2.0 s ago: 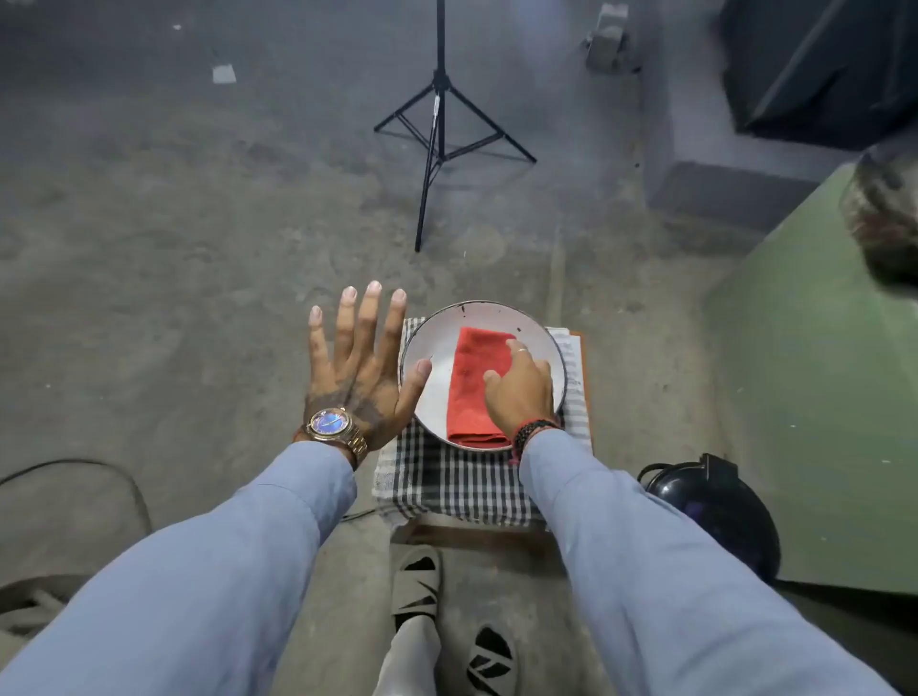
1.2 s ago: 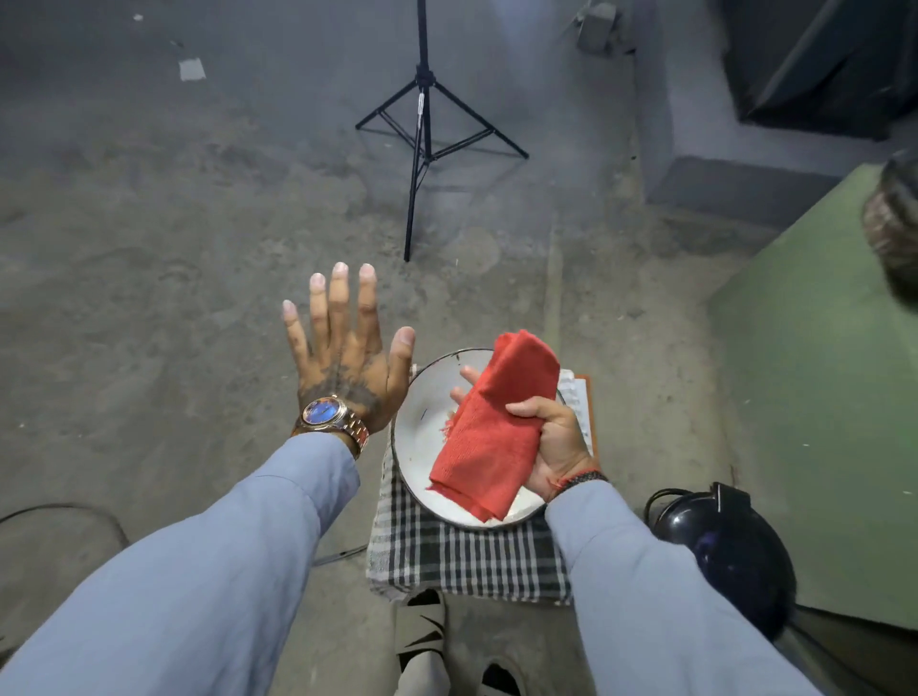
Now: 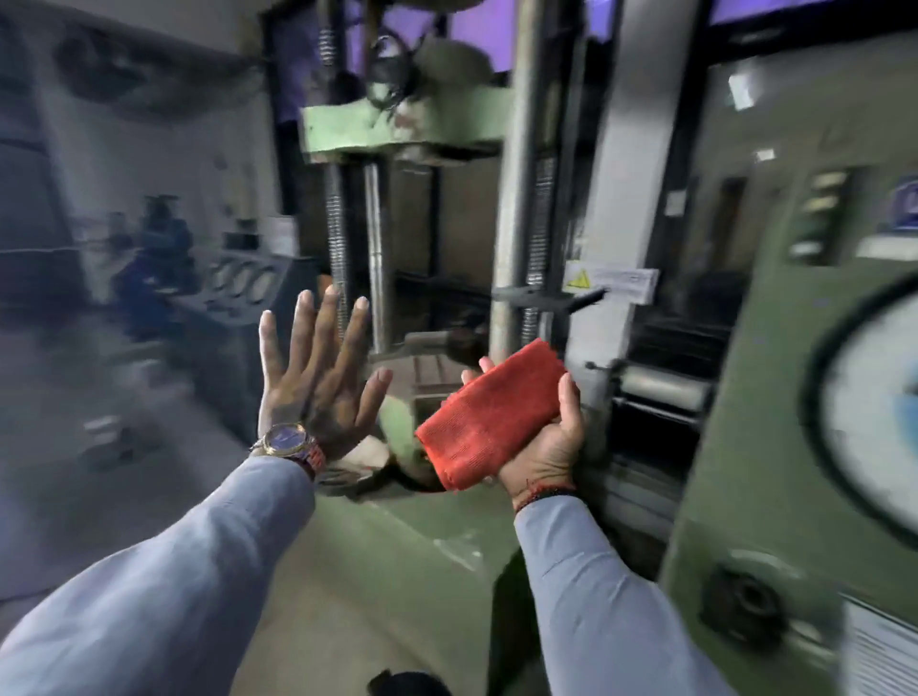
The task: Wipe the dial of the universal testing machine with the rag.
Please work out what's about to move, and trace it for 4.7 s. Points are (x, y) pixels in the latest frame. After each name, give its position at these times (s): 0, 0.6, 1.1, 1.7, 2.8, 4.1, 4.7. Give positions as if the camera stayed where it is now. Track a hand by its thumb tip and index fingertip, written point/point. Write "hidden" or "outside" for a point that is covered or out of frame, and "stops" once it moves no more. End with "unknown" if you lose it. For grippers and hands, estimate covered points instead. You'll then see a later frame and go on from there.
red rag: (492, 415) outside outside outside outside outside outside
left hand: (380, 369)/(353, 303) outside outside outside outside stops
right hand: (551, 374)/(495, 366) outside outside outside outside outside outside

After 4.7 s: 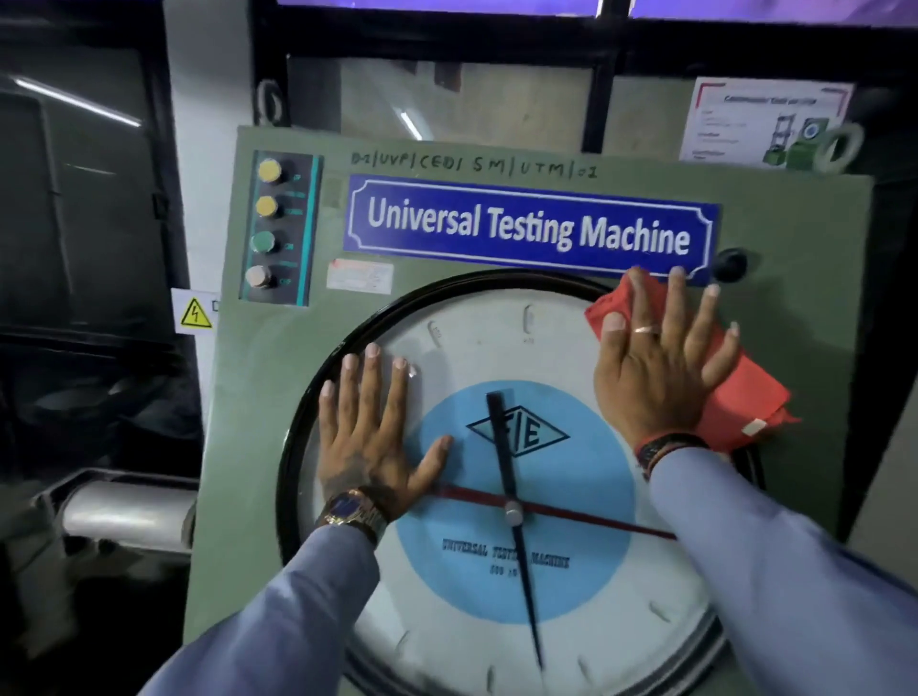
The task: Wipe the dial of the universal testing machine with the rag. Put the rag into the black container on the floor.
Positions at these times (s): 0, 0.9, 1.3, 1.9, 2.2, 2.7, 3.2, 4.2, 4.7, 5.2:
red rag: (688, 362) (627, 315) (665, 341) (536, 295) (683, 355) (552, 404) (488, 396) hidden hidden hidden
left hand: (443, 432)/(392, 359) (440, 427)/(388, 359) (441, 430)/(390, 360) (445, 434)/(394, 364) (440, 429)/(388, 359) (432, 432)/(387, 361) (349, 380)/(316, 294) unknown
right hand: (620, 315)/(642, 268) (553, 300)/(572, 244) (580, 310)/(618, 258) (454, 314)/(460, 250) (589, 347)/(661, 284) (477, 402)/(490, 342) (533, 341)/(483, 334) unknown

